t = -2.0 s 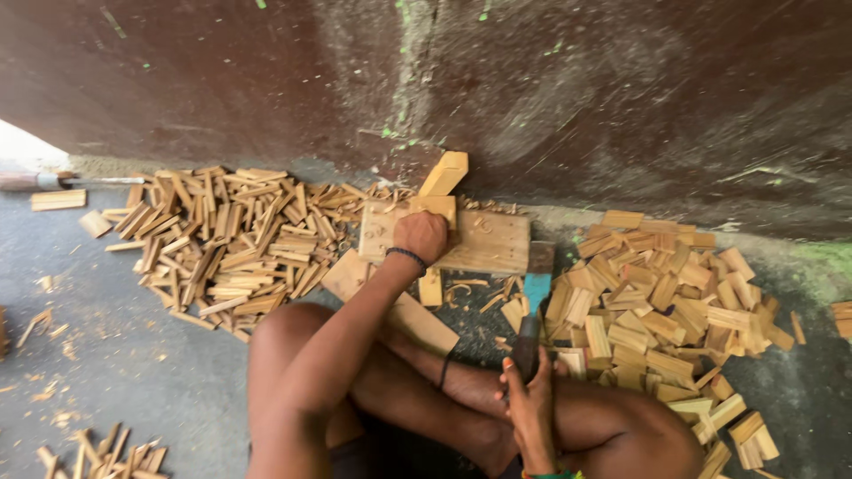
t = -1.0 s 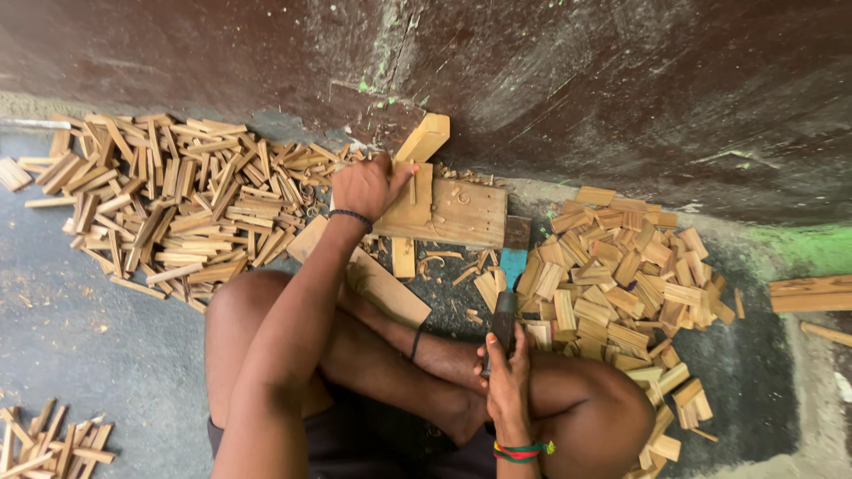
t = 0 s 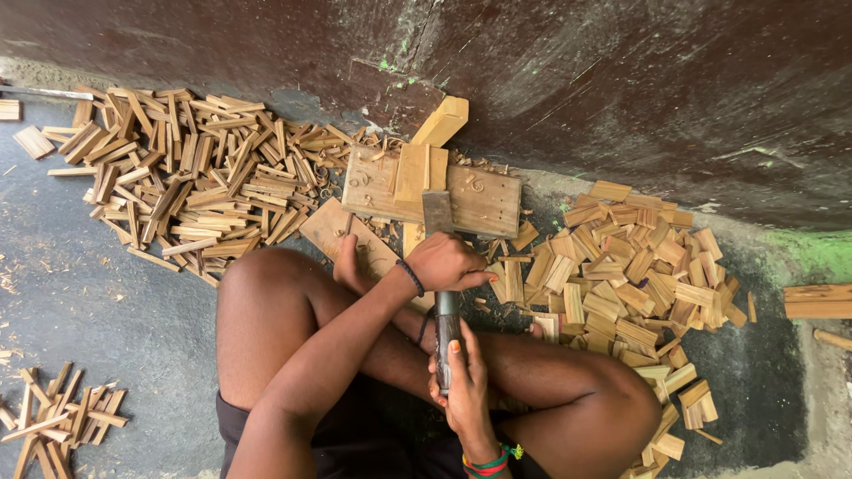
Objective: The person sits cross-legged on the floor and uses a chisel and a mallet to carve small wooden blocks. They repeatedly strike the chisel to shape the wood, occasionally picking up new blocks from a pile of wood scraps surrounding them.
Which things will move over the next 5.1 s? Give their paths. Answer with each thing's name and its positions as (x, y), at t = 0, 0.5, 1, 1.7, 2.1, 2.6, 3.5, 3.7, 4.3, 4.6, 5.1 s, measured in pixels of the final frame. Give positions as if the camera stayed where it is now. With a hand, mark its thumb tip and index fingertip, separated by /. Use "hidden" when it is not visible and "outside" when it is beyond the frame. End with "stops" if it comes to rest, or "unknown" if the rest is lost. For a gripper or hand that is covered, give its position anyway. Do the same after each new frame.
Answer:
wide chisel with teal blade and dark handle: (445, 286) (443, 284) (437, 280) (432, 241) (436, 242) (504, 289) (489, 290) (484, 287) (444, 280) stops
left hand: (494, 280)/(470, 274) (492, 275)/(470, 270) (486, 271)/(453, 266) (483, 227)/(465, 221) (459, 220)/(441, 218) (428, 195)/(419, 169) (428, 198)/(414, 157) (450, 203)/(425, 154) (488, 268)/(467, 261) (487, 261)/(470, 257) (481, 251)/(465, 253)
right hand: (457, 341)/(453, 316) (459, 337)/(450, 316) (443, 333)/(442, 316) (428, 284)/(432, 267) (443, 286)/(437, 273) (492, 331)/(493, 319) (482, 334)/(484, 318) (480, 336)/(482, 318) (454, 337)/(450, 316) stops

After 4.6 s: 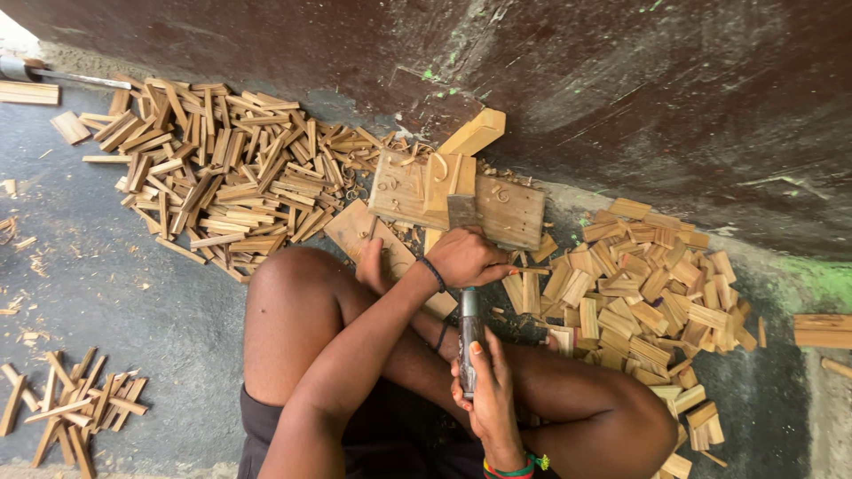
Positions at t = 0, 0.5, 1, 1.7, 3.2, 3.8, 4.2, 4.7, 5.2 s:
wide chisel with teal blade and dark handle: (467, 289) (466, 291) (465, 277) (460, 253) (500, 284) (499, 285) (489, 297) (469, 290) (463, 292)
left hand: (515, 274)/(496, 269) (508, 263)/(490, 264) (506, 257)/(483, 252) (502, 235)/(492, 233) (453, 204)/(450, 184) (451, 203)/(439, 180) (512, 266)/(506, 226) (517, 280)/(494, 271) (510, 276)/(479, 271)
right hand: (478, 344)/(472, 324) (472, 343)/(467, 327) (462, 330)/(459, 316) (453, 303)/(450, 296) (491, 324)/(485, 323) (492, 330)/(487, 328) (489, 349)/(485, 335) (477, 346)/(467, 334) (462, 347)/(454, 339)

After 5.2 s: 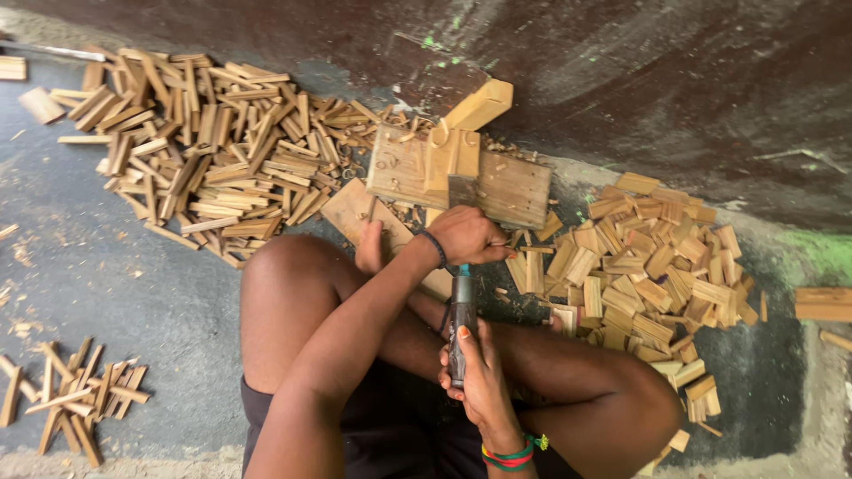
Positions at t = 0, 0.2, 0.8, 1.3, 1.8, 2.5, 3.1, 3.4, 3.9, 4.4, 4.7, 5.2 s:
wide chisel with teal blade and dark handle: (463, 273) (460, 271) (473, 271) (459, 263) (455, 238) (480, 253) (469, 273) (461, 268) (455, 256) (451, 224) (470, 227) (512, 273)
left hand: (512, 255)/(479, 250) (508, 254)/(480, 250) (517, 246)/(492, 247) (506, 241)/(479, 242) (496, 210)/(484, 215) (527, 233)/(506, 227) (514, 255)/(485, 256) (506, 251)/(483, 252) (499, 243)/(479, 243) (492, 208)/(482, 206) (501, 206)/(489, 197) (447, 184)/(445, 147)
right hand: (463, 329)/(455, 320) (460, 327)/(452, 321) (476, 320)/(470, 322) (454, 317)/(450, 322) (452, 284)/(449, 291) (484, 298)/(474, 302) (477, 324)/(468, 319) (463, 319)/(459, 325) (450, 306)/(446, 313) (443, 270)/(440, 277) (472, 274)/(461, 281) (496, 319)/(502, 314)

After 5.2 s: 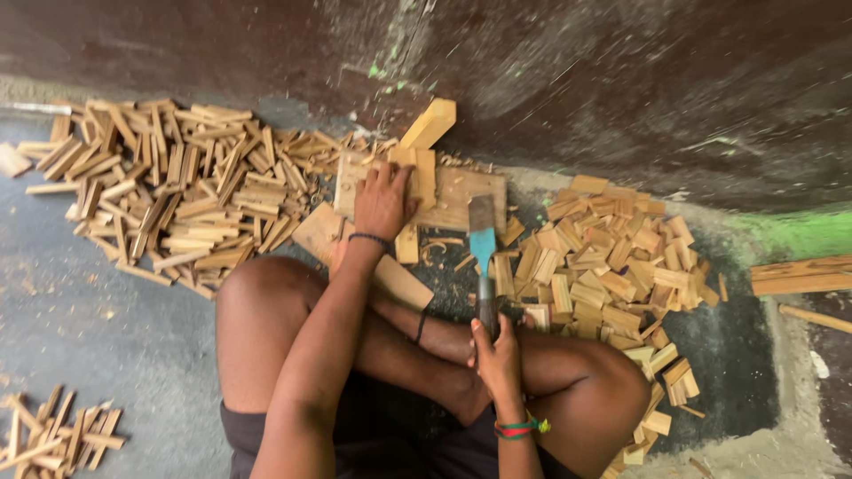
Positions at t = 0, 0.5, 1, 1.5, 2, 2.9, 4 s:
wide chisel with teal blade and dark handle: (485, 278) (543, 290) (522, 294) (515, 299) (488, 281) (460, 294) (480, 291)
left hand: (417, 200)/(412, 167) (424, 200)/(417, 170) (422, 197)/(408, 177) (417, 194)/(420, 174) (420, 195)/(418, 168) (495, 290)/(484, 279) (404, 210)/(400, 170)
right hand: (474, 322)/(480, 319) (528, 335)/(547, 326) (513, 340)/(546, 321) (519, 353)/(530, 324) (495, 335)/(504, 306) (467, 347)/(477, 318) (479, 336)/(490, 313)

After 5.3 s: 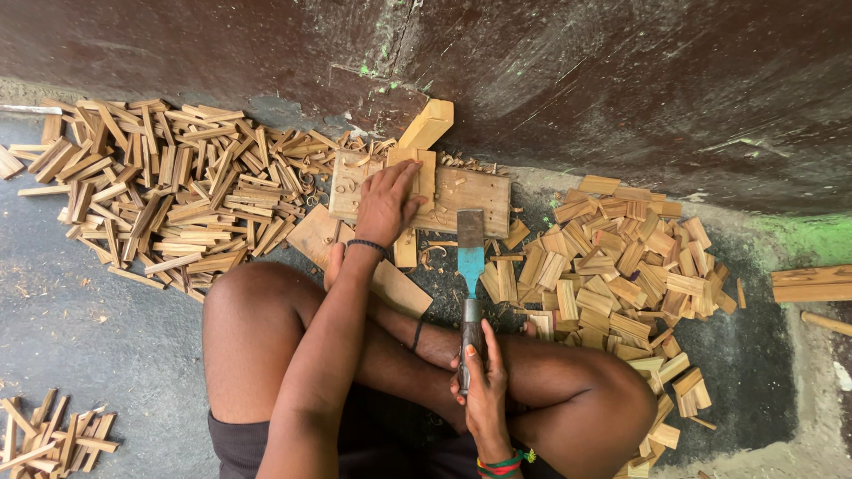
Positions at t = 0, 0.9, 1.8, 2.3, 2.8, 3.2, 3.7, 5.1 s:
wide chisel with teal blade and dark handle: (471, 298) (471, 297) (444, 285) (435, 282) (429, 273) (422, 249) (447, 249) (439, 285)
left hand: (423, 198)/(416, 163) (413, 195)/(402, 174) (490, 267)/(472, 262) (478, 256)/(462, 260) (473, 251)/(448, 251) (468, 225)/(448, 223) (494, 234)/(475, 225) (480, 256)/(466, 258)
right hand: (470, 347)/(483, 321) (468, 344)/(482, 320) (464, 338)/(464, 311) (459, 335)/(459, 307) (435, 324)/(444, 295) (424, 291)/(437, 266) (457, 300)/(464, 270) (454, 336)/(462, 304)

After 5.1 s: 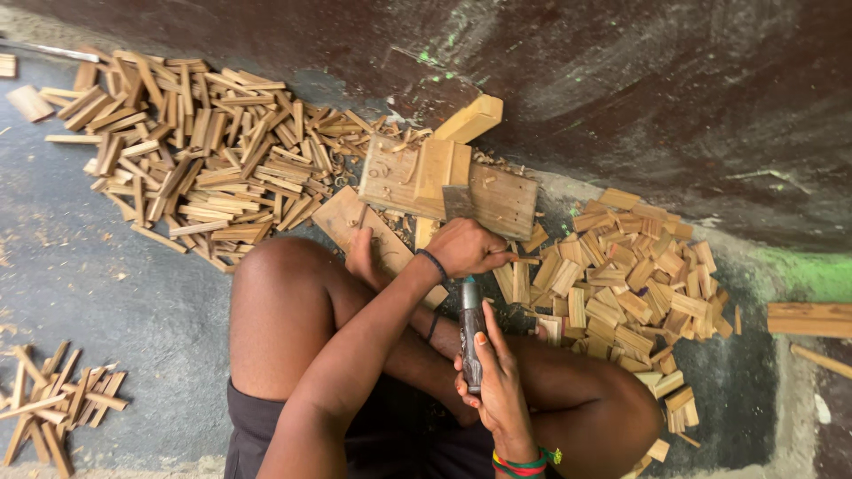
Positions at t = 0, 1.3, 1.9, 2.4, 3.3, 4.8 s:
wide chisel with teal blade and dark handle: (467, 282) (461, 270) (461, 234) (485, 265) (456, 268) (478, 237)
left hand: (513, 258)/(495, 258) (505, 251)/(482, 250) (505, 212)/(488, 213) (535, 250)/(514, 245) (500, 248)/(473, 247) (469, 213)/(465, 196)
right hand: (480, 334)/(487, 303) (463, 323)/(475, 293) (461, 281)/(471, 256) (496, 323)/(499, 291) (461, 321)/(471, 290) (483, 286)/(488, 258)

